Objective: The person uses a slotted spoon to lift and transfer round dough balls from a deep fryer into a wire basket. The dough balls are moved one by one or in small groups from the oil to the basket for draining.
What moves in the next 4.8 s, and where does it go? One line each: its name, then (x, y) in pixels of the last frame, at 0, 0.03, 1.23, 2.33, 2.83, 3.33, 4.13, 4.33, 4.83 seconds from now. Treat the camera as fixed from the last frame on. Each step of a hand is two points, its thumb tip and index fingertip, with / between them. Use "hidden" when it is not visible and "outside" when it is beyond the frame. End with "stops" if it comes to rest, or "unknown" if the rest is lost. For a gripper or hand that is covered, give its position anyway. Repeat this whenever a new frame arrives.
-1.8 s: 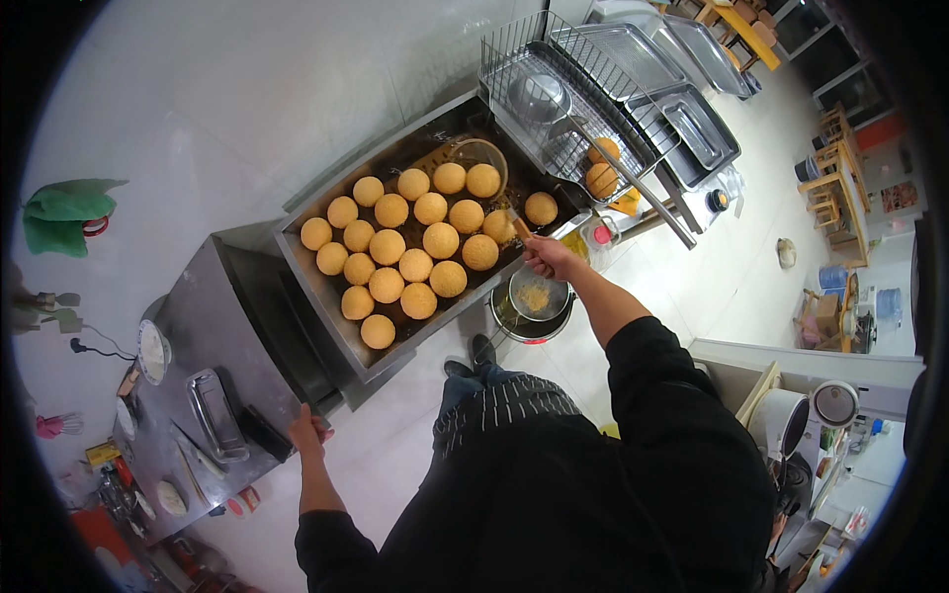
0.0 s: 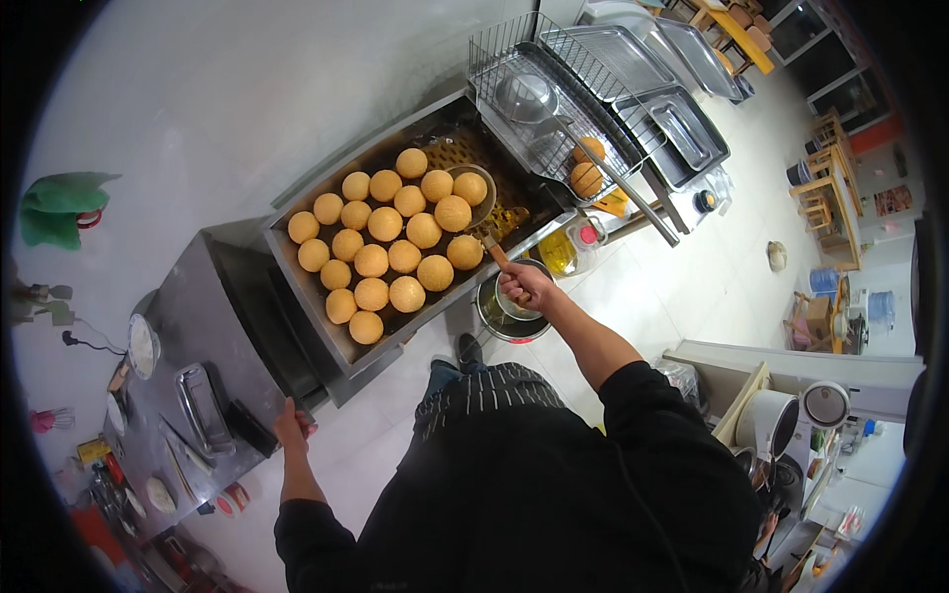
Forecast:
mesh skimmer with wooden handle: (473, 199) (470, 197) (527, 196) (407, 204) (396, 183) (486, 151) (405, 187) (371, 197) (428, 173)
golden dough ball: hidden hidden (502, 221) (408, 202) hidden hidden hidden hidden hidden
golden dough ball: hidden hidden hidden (404, 215) (404, 215) (404, 215) (342, 239) (306, 262) hidden
right hand: (505, 265)/(511, 275) (502, 265)/(508, 275) (607, 243)/(612, 241) (461, 285)/(465, 293) (479, 272)/(487, 279) (550, 230)/(558, 228) (463, 277)/(467, 282) (442, 288)/(446, 294) (511, 267)/(514, 272)

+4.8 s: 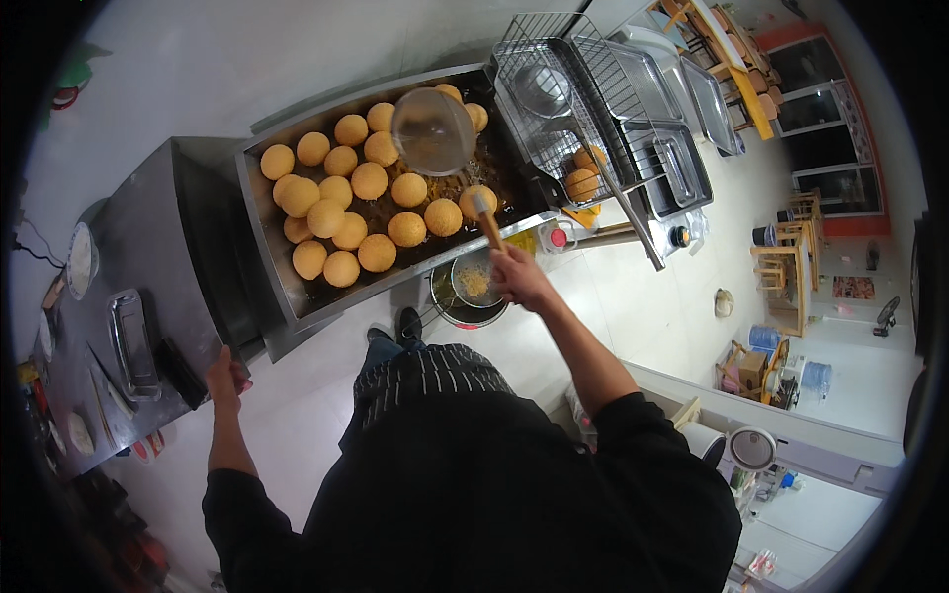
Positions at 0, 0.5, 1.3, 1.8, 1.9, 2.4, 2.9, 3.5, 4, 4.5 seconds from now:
mesh skimmer with wooden handle: (434, 133) (514, 178) (431, 170) (380, 146) (378, 146) (355, 191) (333, 259) (433, 175) (306, 220) (412, 149)
golden dough ball: (477, 202) (477, 202) (418, 187) (347, 226) (356, 231) hidden hidden hidden hidden hidden
right hand: (494, 251)/(495, 257) (563, 263)/(568, 262) (449, 254)/(454, 264) (420, 258)/(418, 265) (422, 259)/(420, 266) (437, 309)/(439, 316) (429, 341)/(433, 343) (484, 295)/(483, 299) (385, 308)/(391, 308) (446, 249)/(445, 258)

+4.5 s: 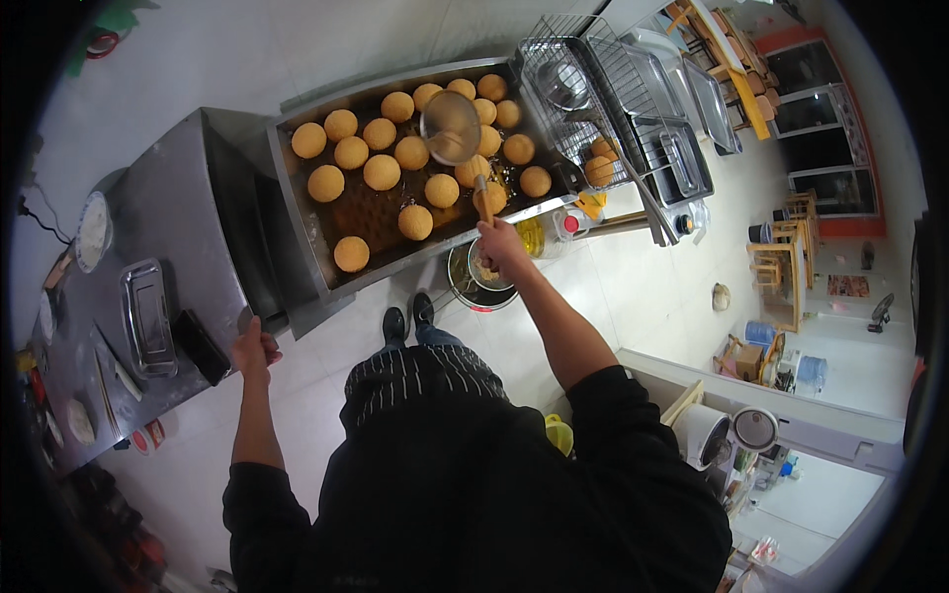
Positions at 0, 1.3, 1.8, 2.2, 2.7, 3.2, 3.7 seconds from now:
mesh skimmer with wooden handle: (452, 129) (550, 255) (504, 265) (537, 266) (485, 101) (508, 109) (509, 134)
left hand: (254, 316)/(265, 337) (469, 327)/(467, 351) (487, 302)/(490, 324) (371, 349)/(370, 365) (272, 314)/(281, 335) (251, 314)/(262, 335) (253, 315)/(265, 337)
right hand: (481, 223)/(479, 232) (553, 356)/(550, 355) (504, 334)/(509, 329) (536, 374)/(541, 377) (494, 195)/(501, 192) (540, 211)/(543, 209) (541, 218)/(541, 222)

